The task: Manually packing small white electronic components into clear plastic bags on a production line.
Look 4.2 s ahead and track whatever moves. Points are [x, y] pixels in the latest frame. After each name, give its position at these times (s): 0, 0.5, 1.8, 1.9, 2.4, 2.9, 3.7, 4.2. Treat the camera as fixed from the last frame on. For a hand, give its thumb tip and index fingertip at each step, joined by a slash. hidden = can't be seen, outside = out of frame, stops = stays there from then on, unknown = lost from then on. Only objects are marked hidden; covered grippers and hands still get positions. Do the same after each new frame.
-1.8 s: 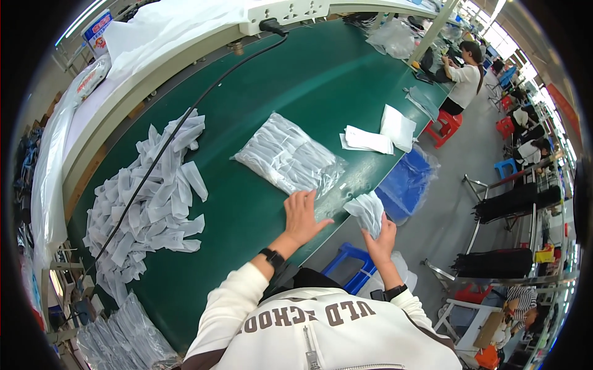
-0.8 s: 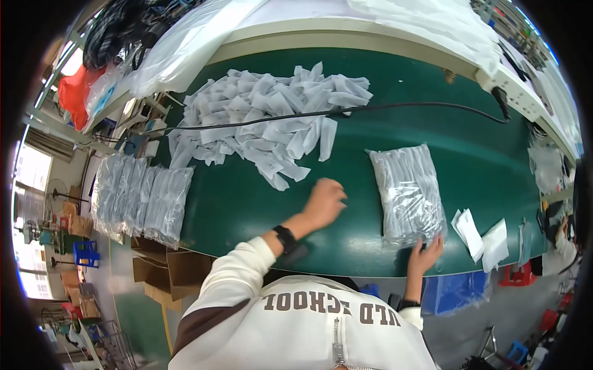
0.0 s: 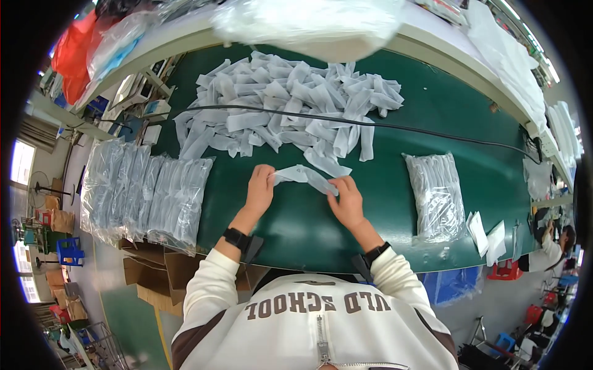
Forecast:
white sleeved component: [302, 175] [281, 229] [290, 225] [297, 223] [302, 224] [303, 226] [310, 230] [309, 225]
white sleeved component: hidden [318, 174] [305, 191] [295, 201] hidden hidden hidden hidden
white sleeved component: [327, 164] [327, 164] [327, 164] [327, 164] [326, 159] [325, 174] [302, 208] hidden
left hand: [275, 175]/[274, 172] [266, 203]/[263, 202] [298, 229]/[299, 224] [306, 224]/[308, 219] [307, 234]/[317, 221] [304, 236]/[313, 220] [307, 233]/[313, 223] [307, 236]/[311, 226]
right hand: [333, 192]/[334, 184] [320, 176]/[320, 172] [321, 205]/[322, 198] [316, 211]/[316, 204] [329, 177]/[333, 170] [319, 169]/[318, 161] [318, 218]/[316, 206] [348, 159]/[342, 147]

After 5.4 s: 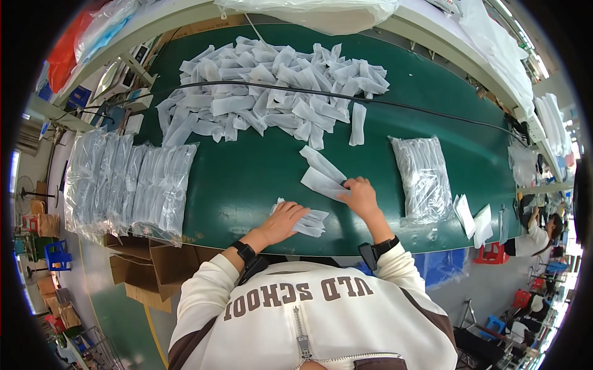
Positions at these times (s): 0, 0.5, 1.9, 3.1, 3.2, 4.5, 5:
clear plastic bag of white components: [423, 179] [423, 179] [423, 179] [422, 172] [422, 171] [412, 174] [409, 170]
white sleeved component: [302, 219] [310, 224] [315, 207] [414, 193] [414, 193] hidden hidden
white sleeved component: [323, 185] [305, 201] hidden hidden hidden hidden hidden
left hand: [297, 232]/[308, 210] [302, 232]/[317, 215] [311, 223]/[325, 195] [425, 210]/[425, 210] [425, 212]/[425, 212] [398, 213]/[398, 212] [390, 209]/[392, 208]
right hand: [340, 194]/[346, 185] [325, 203]/[328, 191] [318, 223]/[329, 195] [407, 207]/[420, 198] [406, 204]/[419, 196] [393, 202]/[394, 206] [378, 196]/[380, 199]

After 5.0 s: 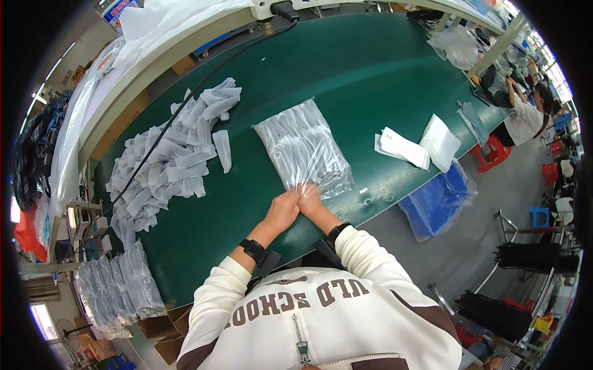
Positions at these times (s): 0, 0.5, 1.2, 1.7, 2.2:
left hand: [295, 203]/[295, 202] [290, 202]/[286, 204] [292, 203]/[289, 205] [291, 197]/[286, 199] [280, 197]/[277, 180]
right hand: [291, 193]/[297, 194] [305, 183]/[314, 186] [287, 167]/[293, 143] [327, 169]/[338, 140] [348, 175]/[347, 156]

